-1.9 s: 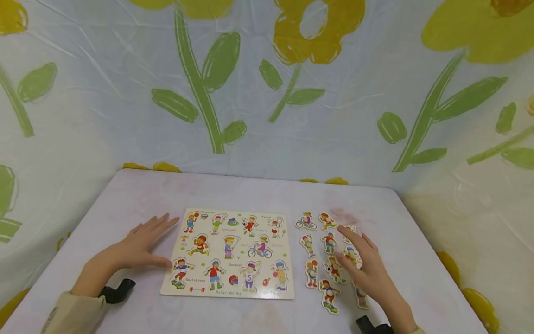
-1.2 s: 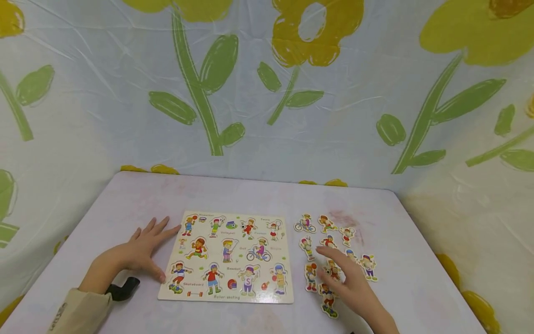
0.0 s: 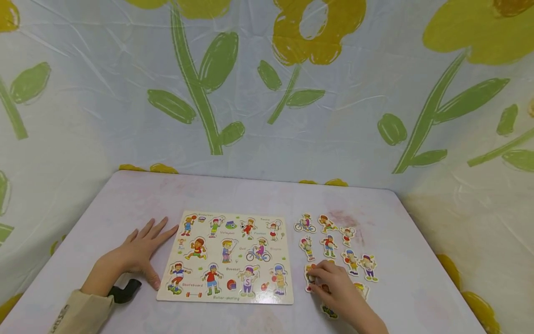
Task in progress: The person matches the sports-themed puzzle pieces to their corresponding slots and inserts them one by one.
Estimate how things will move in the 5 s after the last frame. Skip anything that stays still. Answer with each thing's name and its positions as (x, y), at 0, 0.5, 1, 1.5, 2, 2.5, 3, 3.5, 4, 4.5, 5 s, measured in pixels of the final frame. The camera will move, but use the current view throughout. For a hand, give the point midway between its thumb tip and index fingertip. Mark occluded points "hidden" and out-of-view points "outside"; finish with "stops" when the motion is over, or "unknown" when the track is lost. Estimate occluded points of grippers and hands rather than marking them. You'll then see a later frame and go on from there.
basketball player puzzle piece: (310, 278) (310, 278) (310, 279) (310, 276) (308, 266) (301, 253) (292, 241) (274, 232) (255, 222) (236, 207) (210, 201)
right hand: (316, 281) (316, 282) (316, 279) (318, 274) (316, 264) (308, 251) (299, 240) (282, 230) (262, 219) (242, 205) (218, 200)

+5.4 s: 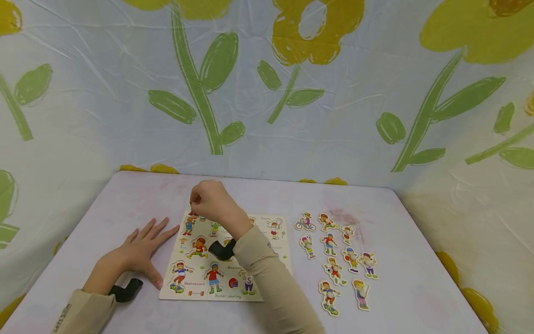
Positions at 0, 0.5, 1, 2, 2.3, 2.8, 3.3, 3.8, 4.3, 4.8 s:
basketball player puzzle piece: (194, 207) (189, 213) (189, 220) (187, 224) stops
right hand: (202, 204) (196, 210) (197, 220) (194, 225) (194, 225) (195, 223) (198, 227) (206, 225) (221, 224) (241, 223)

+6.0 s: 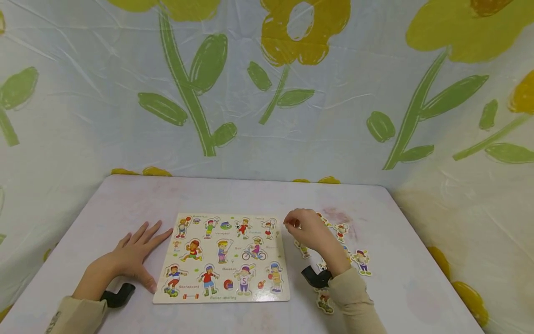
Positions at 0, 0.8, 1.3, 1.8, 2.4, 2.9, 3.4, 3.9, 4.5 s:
green-shirted racket player puzzle piece: (302, 248) (302, 248) (302, 247) (301, 246) (296, 242) (288, 235) (278, 228) (265, 221) (247, 216)
right hand: (294, 226) (311, 250) (312, 248) (311, 248) (306, 243) (296, 236) (287, 229) (272, 222) (255, 218)

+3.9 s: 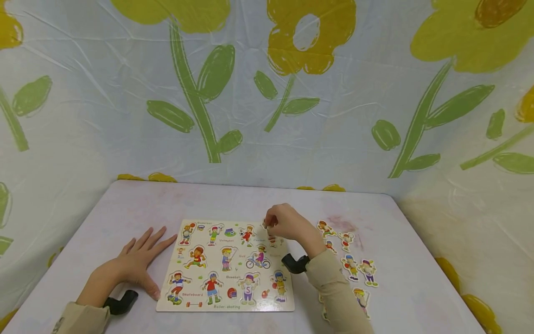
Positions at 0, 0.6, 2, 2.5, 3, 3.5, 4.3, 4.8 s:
green-shirted racket player puzzle piece: (270, 227) (252, 223) (211, 233) stops
right hand: (276, 229) (260, 225) (219, 230) (220, 235) (222, 237) (221, 236) (223, 239) (235, 232)

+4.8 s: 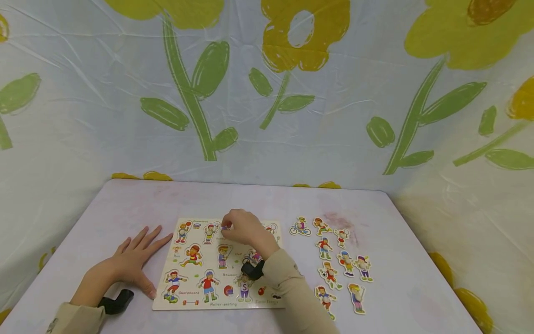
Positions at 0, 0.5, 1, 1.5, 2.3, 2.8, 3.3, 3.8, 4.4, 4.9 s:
running child puzzle piece: (321, 226) (321, 226) (321, 226) (321, 226) (321, 226) (321, 226) (320, 224) (319, 220) (310, 216) (301, 214)
right hand: (231, 230) (247, 225) (269, 223) (293, 221) (324, 218) (329, 225) (329, 224) (328, 220) (319, 215) (310, 215)

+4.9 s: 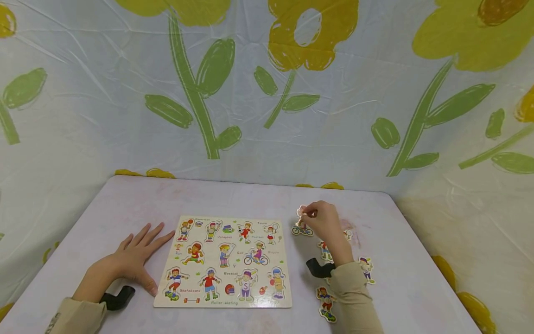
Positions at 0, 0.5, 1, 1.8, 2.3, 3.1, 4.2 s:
running child puzzle piece: (305, 214) (295, 217) (285, 219) (268, 215) (252, 214) (223, 217) (197, 245)
right hand: (312, 216) (304, 217) (293, 219) (276, 215) (260, 215) (233, 218) (207, 245)

